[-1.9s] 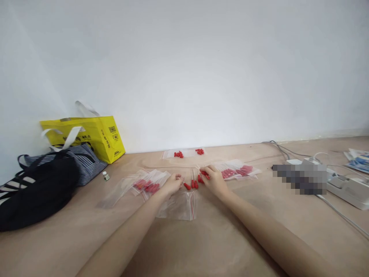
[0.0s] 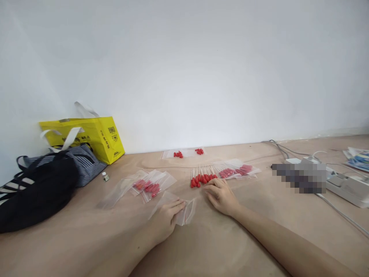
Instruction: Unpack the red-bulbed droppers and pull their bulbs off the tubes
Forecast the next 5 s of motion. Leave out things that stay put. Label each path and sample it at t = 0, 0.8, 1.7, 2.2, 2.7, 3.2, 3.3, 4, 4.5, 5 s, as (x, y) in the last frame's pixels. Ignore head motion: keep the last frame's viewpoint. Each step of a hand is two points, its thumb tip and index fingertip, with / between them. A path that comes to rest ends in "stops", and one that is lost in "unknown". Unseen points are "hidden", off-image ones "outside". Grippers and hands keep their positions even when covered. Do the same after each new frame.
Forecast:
clear zip bag: (176, 209) hidden (107, 201) stops
clear zip bag: (159, 185) (159, 185) (177, 190) (175, 191) (180, 190) (180, 190) (179, 190) stops
right hand: (210, 193)/(204, 192) (209, 196)/(204, 194) (208, 196)/(205, 199) (205, 199)/(201, 200) (195, 201)/(191, 202) (193, 201)/(192, 205) (194, 202)/(193, 205) (194, 201)/(193, 204) (195, 200)/(193, 204) (189, 201)/(190, 205)

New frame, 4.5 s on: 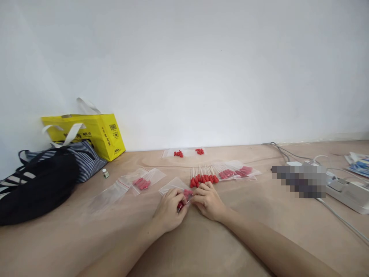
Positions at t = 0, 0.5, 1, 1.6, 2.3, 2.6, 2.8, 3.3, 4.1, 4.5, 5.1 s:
clear zip bag: (178, 190) (176, 189) (176, 192) (179, 198) (177, 200) (178, 200) (178, 200) (181, 201) (178, 202) (178, 202) (181, 202)
bunch of red-bulbed droppers: hidden hidden hidden hidden (184, 201) (187, 202) (190, 203) (201, 194) (197, 179) (195, 181) (194, 181)
left hand: (185, 205)/(185, 207) (184, 202)/(186, 205) (179, 195)/(182, 201) (173, 206)/(175, 197) (174, 208)/(176, 202) (173, 208)/(175, 203) (173, 208)/(175, 203) (167, 207)/(169, 207) (162, 203)/(166, 206) (164, 204)/(168, 204) (170, 204)/(175, 201)
right hand: (194, 200)/(192, 204) (188, 201)/(189, 205) (190, 206)/(190, 209) (191, 207)/(187, 190) (187, 212)/(191, 203) (190, 212)/(192, 204) (188, 214)/(191, 204) (202, 197)/(205, 193) (201, 176)/(198, 176) (197, 180)/(198, 178) (192, 206)/(190, 206)

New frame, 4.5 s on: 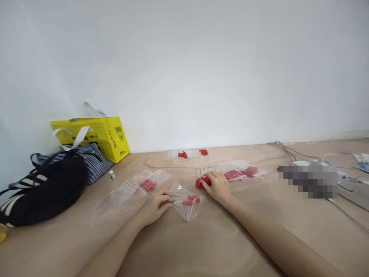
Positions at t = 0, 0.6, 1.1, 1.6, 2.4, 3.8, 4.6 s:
clear zip bag: (185, 202) (189, 203) (186, 201) (185, 202) (186, 204) (124, 194) (111, 206)
bunch of red-bulbed droppers: (189, 200) (189, 200) (190, 202) (192, 204) (218, 186) (194, 181) (196, 181)
left hand: (171, 204)/(175, 204) (177, 204)/(182, 201) (179, 206)/(182, 197) (180, 207)/(183, 197) (178, 209)/(183, 200) (112, 185)/(107, 183) (142, 191)/(148, 188)
right hand: (203, 180)/(204, 179) (200, 205)/(197, 206) (196, 207)/(192, 197) (196, 208)/(196, 203) (219, 187)/(218, 183) (192, 196)/(192, 192) (212, 204)/(209, 203)

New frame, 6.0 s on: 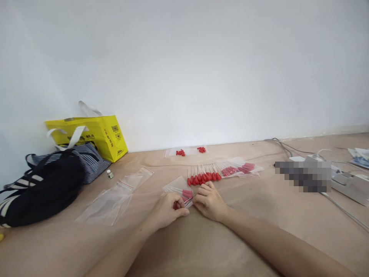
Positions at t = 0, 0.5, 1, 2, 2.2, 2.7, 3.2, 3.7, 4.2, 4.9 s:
clear zip bag: (178, 192) (178, 192) (178, 192) (178, 190) (178, 190) (176, 191) (176, 192) (179, 197) (176, 202) (176, 201)
left hand: (186, 210)/(182, 213) (183, 210)/(181, 215) (186, 209)/(181, 214) (186, 206)/(191, 207) (186, 204)/(191, 206) (183, 201)/(188, 205) (177, 199)/(183, 196) (173, 198)/(177, 193) (174, 208)/(175, 198) (173, 207)/(174, 198)
right hand: (194, 200)/(195, 204) (194, 200)/(195, 204) (194, 201)/(195, 204) (192, 203)/(192, 206) (189, 203)/(197, 203) (188, 197)/(187, 208) (189, 202)/(191, 213) (192, 204)/(190, 203) (186, 217)/(179, 203) (184, 215)/(183, 207)

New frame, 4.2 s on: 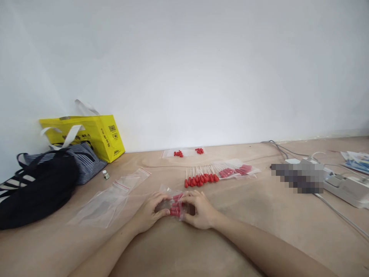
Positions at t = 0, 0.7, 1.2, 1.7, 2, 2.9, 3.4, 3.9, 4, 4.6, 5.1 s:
bunch of red-bulbed droppers: (177, 205) (178, 206) (179, 207) (184, 202) (195, 192) (180, 184) (180, 181) stops
left hand: (170, 210)/(173, 200) (170, 209)/(171, 200) (169, 208)/(171, 200) (168, 208)/(170, 200) (166, 208)/(168, 200) (185, 176)/(186, 179) unknown
right hand: (183, 219)/(177, 205) (181, 217)/(180, 209) (181, 216)/(178, 210) (189, 208)/(188, 206) (198, 191)/(199, 188) (188, 192)/(179, 187) (205, 206)/(198, 203) (203, 207)/(196, 205) (203, 208)/(195, 206) (181, 209)/(178, 205) (175, 215)/(180, 210)

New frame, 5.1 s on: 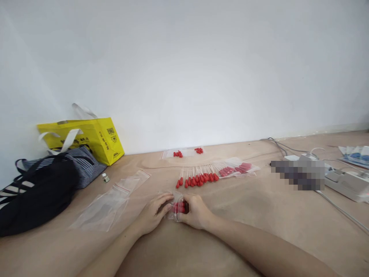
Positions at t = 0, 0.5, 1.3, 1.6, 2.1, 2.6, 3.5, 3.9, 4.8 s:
clear zip bag: (174, 208) (175, 206) (171, 208) (171, 208) (171, 208) (171, 208) (171, 208) (171, 208) (175, 217)
bunch of red-bulbed droppers: (180, 207) (196, 198) (177, 192) (170, 182) (173, 182) (175, 181) stops
left hand: (170, 204)/(176, 199) (169, 207)/(174, 197) (185, 182)/(184, 190) (178, 175)/(178, 178) (177, 177)/(173, 181) (178, 176)/(177, 182) (179, 176)/(178, 177) (177, 176)/(176, 176) (171, 208)/(166, 204)
right hand: (176, 216)/(181, 211) (197, 201)/(195, 195) (195, 200)/(184, 191) (210, 202)/(201, 197) (208, 205)/(201, 205) (207, 205)/(201, 206) (207, 205)/(201, 205) (207, 204)/(201, 206) (202, 207)/(194, 199)

